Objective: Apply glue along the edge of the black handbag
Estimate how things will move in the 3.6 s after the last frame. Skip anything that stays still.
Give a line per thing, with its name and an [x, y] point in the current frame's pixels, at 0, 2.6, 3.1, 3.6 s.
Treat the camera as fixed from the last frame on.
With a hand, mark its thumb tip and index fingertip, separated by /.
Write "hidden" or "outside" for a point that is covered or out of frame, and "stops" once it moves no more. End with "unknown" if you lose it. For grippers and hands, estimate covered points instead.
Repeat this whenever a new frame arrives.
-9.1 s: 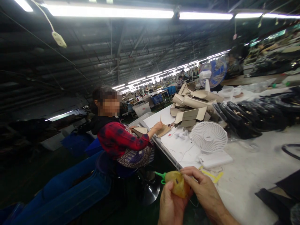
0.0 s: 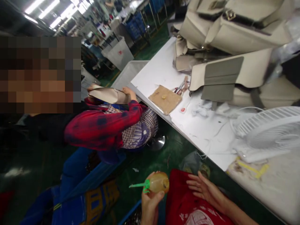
amber glue bottle with green nozzle: [157, 182] [243, 169] [244, 167] [254, 176]
left hand: [163, 191]/[154, 173] [259, 194]/[267, 175] [251, 185]/[257, 167] [193, 187]/[194, 184]

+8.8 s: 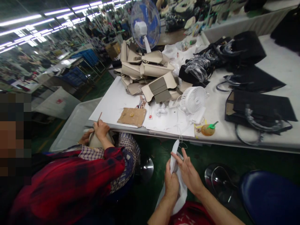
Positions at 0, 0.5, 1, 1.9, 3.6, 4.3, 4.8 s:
white wiping cloth: [177, 175] [183, 188] [179, 186] [172, 174] [174, 174] [166, 169] [183, 171]
left hand: [177, 173]/[172, 158] [178, 167]/[177, 159] [172, 160]/[177, 167] [157, 156]/[159, 163] [169, 161]/[169, 163] [160, 155]/[160, 159] [178, 166]/[183, 163]
right hand: [190, 156]/[182, 148] [196, 158]/[181, 151] [188, 161]/[175, 152] [179, 173]/[178, 155] [181, 164]/[172, 160] [198, 157]/[179, 154] [189, 159]/[175, 157]

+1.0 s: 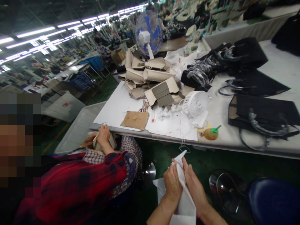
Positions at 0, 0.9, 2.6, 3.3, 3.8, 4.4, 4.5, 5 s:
white wiping cloth: [183, 191] [175, 179] [177, 178] [169, 174] [186, 176] [186, 187] [186, 189] [181, 183]
left hand: [175, 164]/[180, 171] [160, 160]/[162, 166] [172, 165]/[172, 167] [162, 159]/[163, 163] [182, 170]/[186, 167] [184, 172]/[187, 183] [181, 171]/[184, 181] [174, 168]/[177, 169]
right hand: [192, 165]/[177, 156] [183, 178]/[181, 159] [184, 168]/[175, 164] [201, 162]/[182, 158] [193, 163]/[178, 161] [195, 168]/[196, 193] [199, 168]/[195, 181] [207, 158]/[183, 153]

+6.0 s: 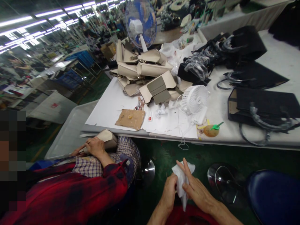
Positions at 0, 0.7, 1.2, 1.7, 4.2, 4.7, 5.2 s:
white wiping cloth: [182, 180] [183, 176] [181, 185] [173, 183] hidden hidden [196, 174]
left hand: [178, 175]/[183, 182] [177, 175]/[180, 175] [171, 173]/[175, 176] [167, 171]/[167, 173] unknown
right hand: [182, 181]/[184, 158] [176, 202]/[173, 168] [205, 173]/[190, 159] [205, 163]/[191, 155] [192, 208]/[187, 165] [205, 218]/[202, 174] outside/[234, 179]

